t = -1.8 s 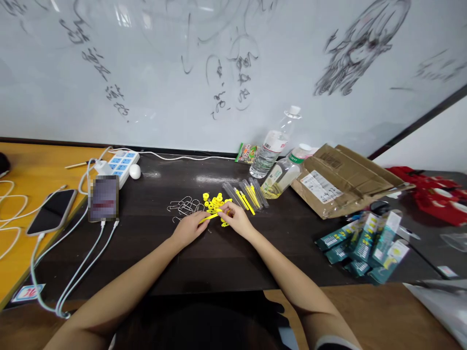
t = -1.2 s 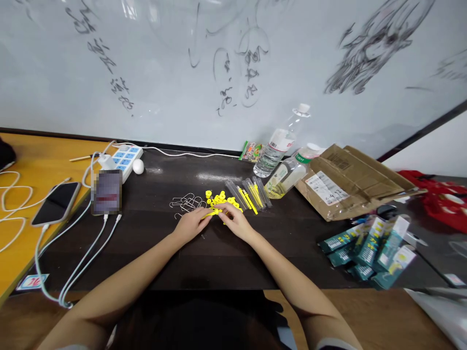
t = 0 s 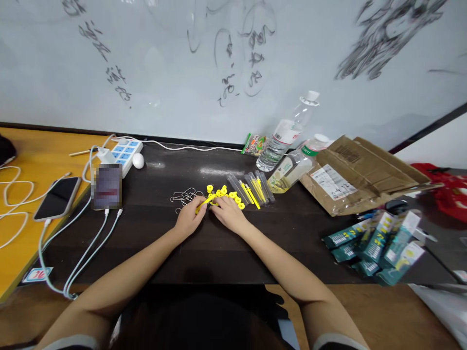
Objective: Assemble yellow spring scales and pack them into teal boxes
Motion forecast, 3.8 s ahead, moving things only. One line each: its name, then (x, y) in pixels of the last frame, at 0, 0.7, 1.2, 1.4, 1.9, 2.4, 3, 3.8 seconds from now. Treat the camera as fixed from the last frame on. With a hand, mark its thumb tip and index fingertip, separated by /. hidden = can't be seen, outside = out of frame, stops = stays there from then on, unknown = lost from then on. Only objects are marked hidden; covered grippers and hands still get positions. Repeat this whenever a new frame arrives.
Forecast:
yellow scale rod with spring: (205, 202) (207, 205) (186, 191) (188, 191) (195, 195) (203, 204) (207, 211) (208, 209)
small metal hook: hidden hidden hidden hidden (201, 221) (208, 224) (211, 223) (219, 212)
left hand: (205, 205)/(207, 204) (209, 208)/(211, 205) (190, 192)/(189, 190) (191, 192)/(191, 191) (197, 198)/(197, 196) (207, 207)/(208, 205) (210, 213)/(212, 211) (210, 211)/(211, 213)
right hand: (214, 211)/(212, 211) (212, 200)/(211, 199) (213, 201)/(212, 199) (209, 207)/(208, 204) (204, 223)/(204, 219) (217, 224)/(215, 223) (218, 224)/(215, 219) (216, 211)/(218, 208)

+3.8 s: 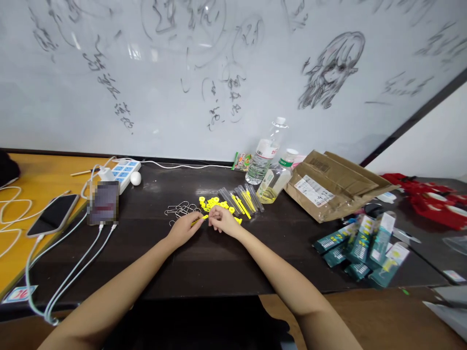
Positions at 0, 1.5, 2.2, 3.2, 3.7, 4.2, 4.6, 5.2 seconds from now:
yellow scale rod with spring: (201, 219) (189, 234) (189, 236) (197, 227) (197, 226) (198, 228) stops
small metal hook: (212, 222) (205, 226) stops
left hand: (203, 220)/(204, 223) (203, 227)/(200, 233) (204, 227)/(198, 232) (201, 226)/(199, 232) (203, 227)/(202, 232) (202, 228)/(198, 233) stops
right hand: (208, 220)/(210, 217) (204, 221)/(209, 221) (204, 221)/(210, 221) (203, 221)/(208, 222) (204, 223)/(209, 222) (204, 226)/(207, 229) stops

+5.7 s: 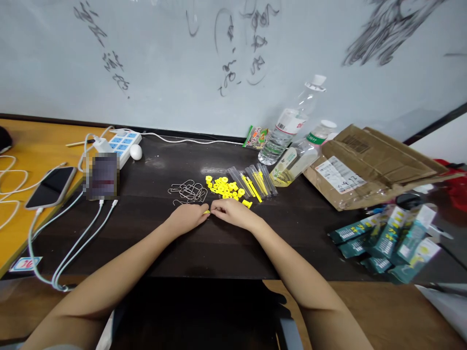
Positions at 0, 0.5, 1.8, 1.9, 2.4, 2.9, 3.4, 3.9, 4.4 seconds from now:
left hand: (208, 215)/(203, 214) (208, 215)/(203, 214) (208, 211)/(202, 211) (208, 211)/(202, 211) (208, 207)/(208, 208) (211, 208)/(205, 202) (211, 207)/(204, 205) (215, 218)/(210, 212) (217, 216)/(219, 213)
right hand: (214, 212)/(216, 217) (213, 212)/(214, 215) (210, 208)/(213, 211) (210, 208)/(213, 211) (211, 206)/(212, 208) (210, 204)/(213, 209) (212, 207)/(211, 208) (210, 199)/(215, 207) (211, 197)/(216, 206)

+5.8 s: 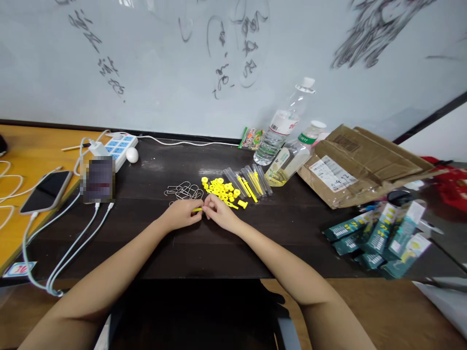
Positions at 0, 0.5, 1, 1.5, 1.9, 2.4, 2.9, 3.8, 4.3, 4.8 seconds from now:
yellow scale rod with spring: (197, 209) (204, 188) (194, 196) (196, 209) (195, 211) (192, 203) (190, 213) (190, 221) stops
small metal hook: hidden hidden (202, 219) (194, 232) (191, 234) (185, 233) (185, 235) (191, 234) stops
short yellow plastic stem: (233, 205) (233, 205) (233, 205) (233, 205) (233, 205) (225, 204) (221, 203) (212, 201) (213, 204) (216, 201)
left hand: (200, 214)/(201, 214) (189, 188)/(183, 175) (192, 187)/(195, 184) (199, 195)/(203, 189) (203, 203)/(206, 197) (195, 201)/(203, 198) (202, 198)/(205, 199) (206, 203)/(205, 203) stops
right hand: (203, 210)/(206, 209) (214, 194)/(215, 194) (197, 215)/(203, 210) (195, 218)/(202, 223) (200, 209)/(206, 219) (226, 203)/(226, 200) (228, 205)/(221, 201) (214, 204)/(212, 200) (209, 204)/(208, 203) (208, 204)/(209, 204)

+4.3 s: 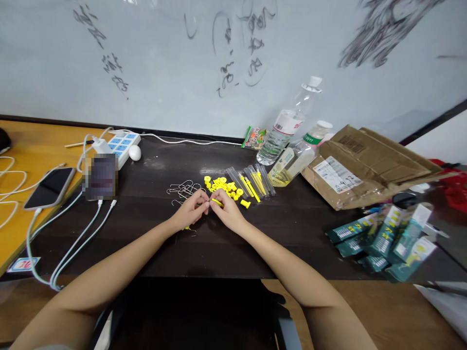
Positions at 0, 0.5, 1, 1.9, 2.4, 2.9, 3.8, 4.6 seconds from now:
yellow scale rod with spring: (193, 220) (193, 218) (194, 226) (189, 226) (189, 226) (189, 222) hidden (198, 208)
short yellow plastic stem: (217, 202) (220, 200) (218, 202) (210, 204) (208, 205) (207, 205) (213, 208) (208, 204)

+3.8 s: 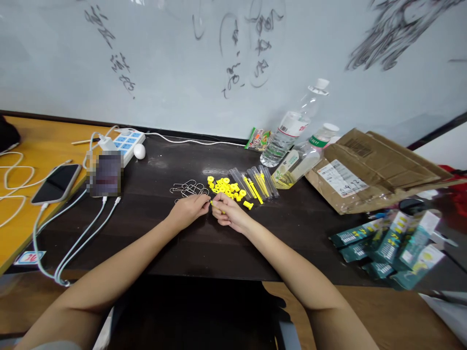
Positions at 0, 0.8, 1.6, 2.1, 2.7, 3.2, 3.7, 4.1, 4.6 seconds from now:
yellow scale rod with spring: hidden (201, 207) (200, 208) (197, 209) (194, 219) (199, 219) (190, 216) (194, 218) (191, 210)
small metal hook: hidden hidden hidden (176, 239) (183, 240) (187, 244) (184, 236) (186, 241) (193, 233)
short yellow plastic stem: (216, 208) (212, 204) (213, 202) (217, 205) (215, 202) (218, 203) (217, 202) (217, 198) (209, 192)
left hand: (206, 204)/(207, 204) (206, 206)/(210, 205) (206, 208)/(207, 208) (206, 208)/(206, 208) (209, 203)/(208, 204) (211, 200)/(210, 204) (210, 200)/(208, 204) (214, 203)/(216, 207) (202, 187)/(198, 193)
right hand: (212, 202)/(218, 204) (211, 204)/(216, 205) (214, 203)/(215, 203) (212, 206)/(213, 206) (212, 203)/(215, 203) (213, 204)/(214, 204) (216, 204)/(215, 205) (221, 198)/(214, 196) (216, 202)/(212, 194)

